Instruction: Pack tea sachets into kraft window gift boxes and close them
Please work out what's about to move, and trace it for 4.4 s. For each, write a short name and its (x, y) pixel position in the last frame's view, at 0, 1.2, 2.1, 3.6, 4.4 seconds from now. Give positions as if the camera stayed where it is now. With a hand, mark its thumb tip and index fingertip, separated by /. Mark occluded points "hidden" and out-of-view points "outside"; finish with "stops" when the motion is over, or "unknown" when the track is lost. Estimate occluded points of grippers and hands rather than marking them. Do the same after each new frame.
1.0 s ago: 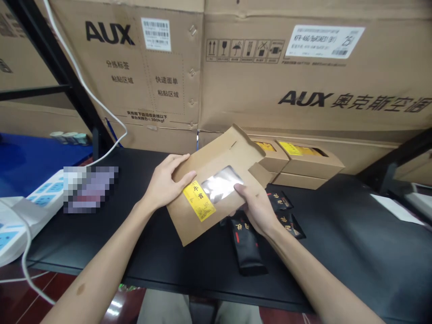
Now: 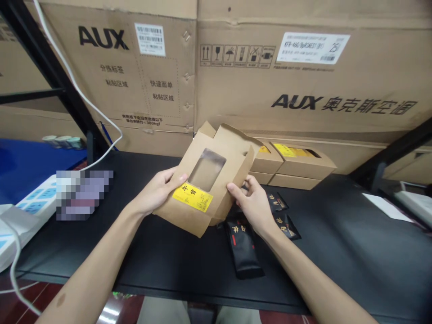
kraft window gift box with yellow label: (206, 180) (208, 175) (210, 172) (215, 169) (216, 170)
left hand: (192, 174)/(195, 177) (193, 191)/(192, 154) (192, 185)/(196, 158) (197, 195)/(199, 163) (195, 186)/(196, 162)
right hand: (226, 181)/(232, 178) (234, 190)/(227, 172) (226, 198)/(225, 185) (232, 191)/(231, 191) (232, 189)/(229, 190)

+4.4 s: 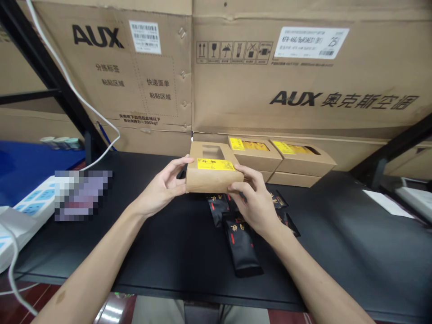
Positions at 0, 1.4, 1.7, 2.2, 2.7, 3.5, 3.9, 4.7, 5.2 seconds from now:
left hand: (191, 185)/(193, 161) (196, 188)/(192, 159) (197, 193)/(193, 156) (197, 190)/(190, 159) (197, 190)/(190, 159) (198, 190)/(192, 160) (198, 191)/(192, 161) (200, 192)/(196, 159) (199, 187)/(194, 162)
right hand: (230, 188)/(226, 189) (225, 188)/(236, 162) (224, 194)/(233, 164) (223, 197)/(228, 168) (225, 192)/(231, 161) (223, 194)/(229, 172) (220, 195)/(228, 174) (226, 192)/(230, 166) (224, 191)/(232, 171)

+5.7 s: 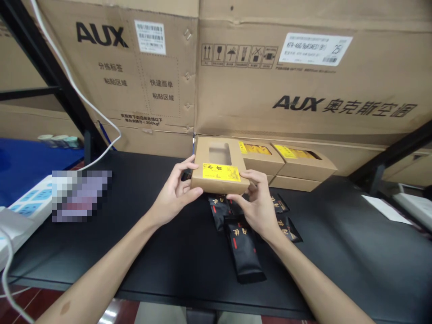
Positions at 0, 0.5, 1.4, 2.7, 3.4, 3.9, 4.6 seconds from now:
kraft window gift box with yellow label: (219, 166) (186, 159) (152, 189) (161, 192) (163, 196) (162, 201) (157, 197)
black tea sachet: (244, 251) (244, 251) (247, 255) (225, 198) (118, 157) (131, 187) (166, 211)
left hand: (204, 188)/(194, 170) (186, 172)/(173, 158) (156, 226)/(141, 205) (155, 230)/(142, 206) (156, 233)/(142, 208) stops
right hand: (228, 192)/(239, 174) (230, 195)/(224, 181) (227, 231)/(235, 231) (244, 201)/(245, 199) (116, 143)/(127, 127) (125, 173)/(133, 174) (137, 210)/(139, 215)

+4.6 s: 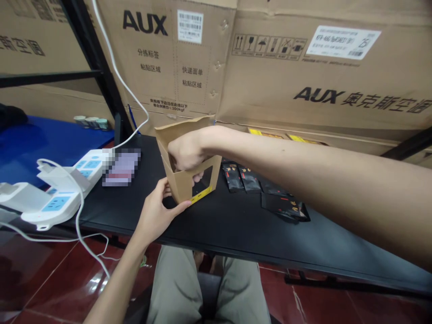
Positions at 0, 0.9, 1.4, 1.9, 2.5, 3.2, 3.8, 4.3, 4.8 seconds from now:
kraft window gift box with yellow label: (190, 171) (187, 170) (189, 171) (187, 169) (187, 164) stops
right hand: (181, 176)/(184, 179) (175, 192)/(174, 192) (167, 182)/(180, 179) (175, 154)/(182, 166) (272, 189)/(270, 180) (265, 188)/(262, 182) (264, 189)/(260, 181) (264, 192)/(258, 182) (268, 191)/(256, 181)

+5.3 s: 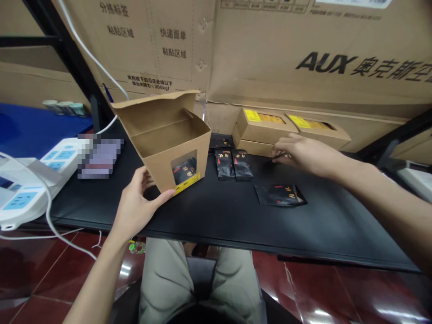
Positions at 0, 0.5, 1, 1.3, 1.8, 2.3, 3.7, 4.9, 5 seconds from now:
kraft window gift box with yellow label: (169, 148) (171, 149) (175, 155) (176, 155) (177, 152) (177, 152) (171, 149) stops
black tea sachet: (282, 157) (251, 150) (176, 135) (184, 156) (189, 170) (188, 168) stops

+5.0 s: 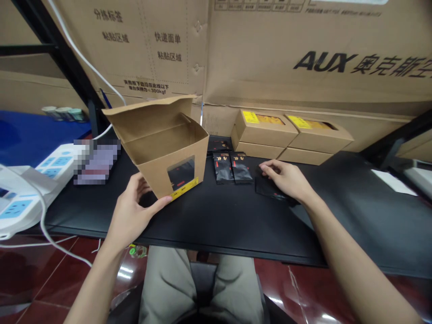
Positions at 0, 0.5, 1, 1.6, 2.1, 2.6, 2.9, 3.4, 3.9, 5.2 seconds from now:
kraft window gift box with yellow label: (164, 153) (164, 153) (165, 154) (165, 154) (164, 153) (164, 153) (165, 154) (164, 153) (166, 154) (171, 160)
black tea sachet: (275, 189) (275, 189) (275, 189) (275, 189) (275, 189) (275, 189) (275, 189) (275, 189) (275, 189) (185, 57)
right hand: (261, 167)/(259, 169) (261, 167)/(258, 169) (261, 167)/(258, 169) (262, 167)/(259, 169) (262, 167)/(259, 170) (262, 167)/(259, 170) (263, 167)/(259, 170) (262, 168)/(259, 170) (274, 174)/(274, 171) (222, 45)/(235, 54)

